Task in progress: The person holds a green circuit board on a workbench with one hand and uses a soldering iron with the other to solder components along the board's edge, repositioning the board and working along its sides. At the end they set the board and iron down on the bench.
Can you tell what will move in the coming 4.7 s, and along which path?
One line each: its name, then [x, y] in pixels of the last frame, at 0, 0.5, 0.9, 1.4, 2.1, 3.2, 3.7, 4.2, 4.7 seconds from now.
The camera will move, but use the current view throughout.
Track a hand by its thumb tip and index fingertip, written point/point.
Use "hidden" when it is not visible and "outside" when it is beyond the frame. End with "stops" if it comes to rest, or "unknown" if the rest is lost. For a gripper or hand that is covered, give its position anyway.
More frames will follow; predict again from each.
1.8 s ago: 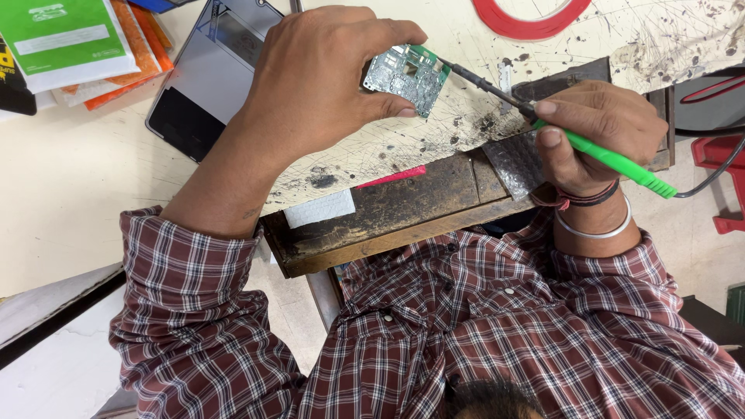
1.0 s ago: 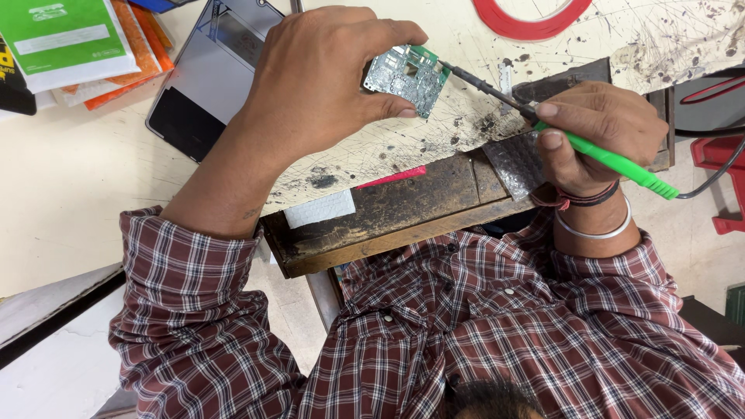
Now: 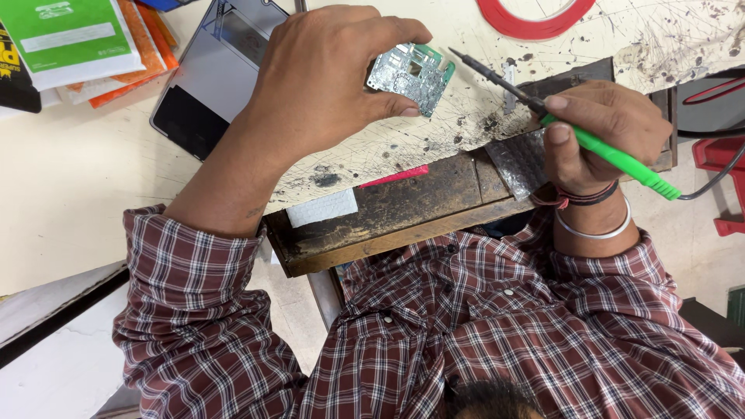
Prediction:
small green circuit board: [411, 77] [412, 70] [417, 61] [420, 57] [413, 61] [418, 81] stops
green-handled soldering iron: [566, 129] [550, 113] [559, 102] [576, 96] [563, 102] [569, 138] stops
left hand: [415, 118]/[418, 42] [418, 110]/[423, 27] [417, 103]/[424, 26] [419, 98]/[420, 13] [410, 108]/[417, 21] [409, 119]/[423, 37] stops
right hand: [556, 121]/[555, 99] [531, 97]/[542, 85] [542, 82]/[551, 67] [561, 85]/[572, 65] [549, 90]/[561, 71] [560, 134]/[568, 110] stops

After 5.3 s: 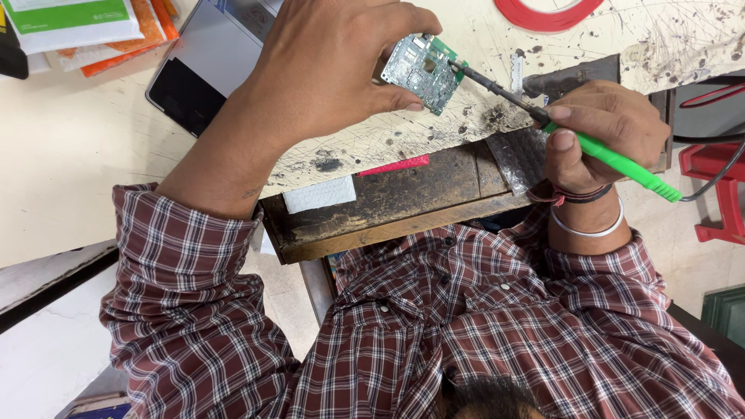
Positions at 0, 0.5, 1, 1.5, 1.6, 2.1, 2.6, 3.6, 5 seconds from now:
right hand: [560, 132]/[562, 108] [560, 127]/[564, 106] [559, 129]/[561, 106] [556, 131]/[558, 110] [556, 130]/[557, 108] [557, 132]/[557, 110] [557, 132]/[555, 112] [557, 129]/[557, 108] [552, 137]/[550, 118]

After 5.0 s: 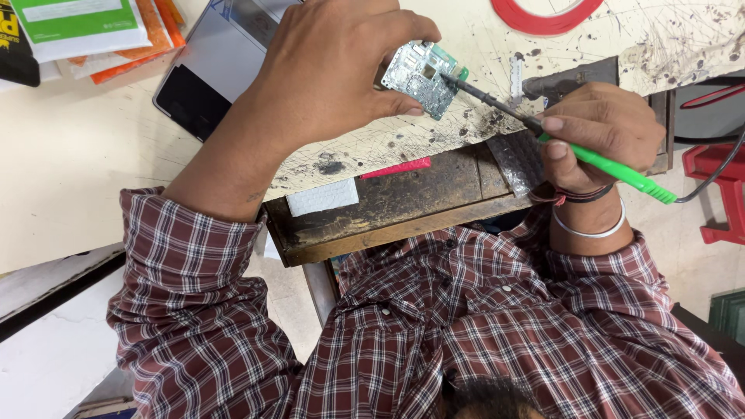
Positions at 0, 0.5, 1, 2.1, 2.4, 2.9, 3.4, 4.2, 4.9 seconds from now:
small green circuit board: [424, 78] [426, 76] [425, 76] [425, 76] [425, 75] [423, 76] [423, 75] [424, 74] [419, 56]
green-handled soldering iron: [560, 141] [561, 142] [557, 140] [557, 139] [557, 138] [555, 140] [555, 139] [560, 135] [563, 116]
left hand: [418, 114]/[429, 38] [419, 114]/[430, 36] [418, 115]/[428, 36] [418, 114]/[428, 34] [417, 114]/[427, 33] [412, 113]/[429, 35] [413, 113]/[429, 34] [416, 111]/[425, 32] [413, 75]/[432, 9]
right hand: [551, 139]/[550, 121] [552, 137]/[553, 121] [549, 138]/[550, 122] [550, 136]/[549, 118] [549, 136]/[549, 118] [546, 139]/[548, 123] [548, 135]/[549, 119] [557, 134]/[557, 112] [559, 116]/[558, 92]

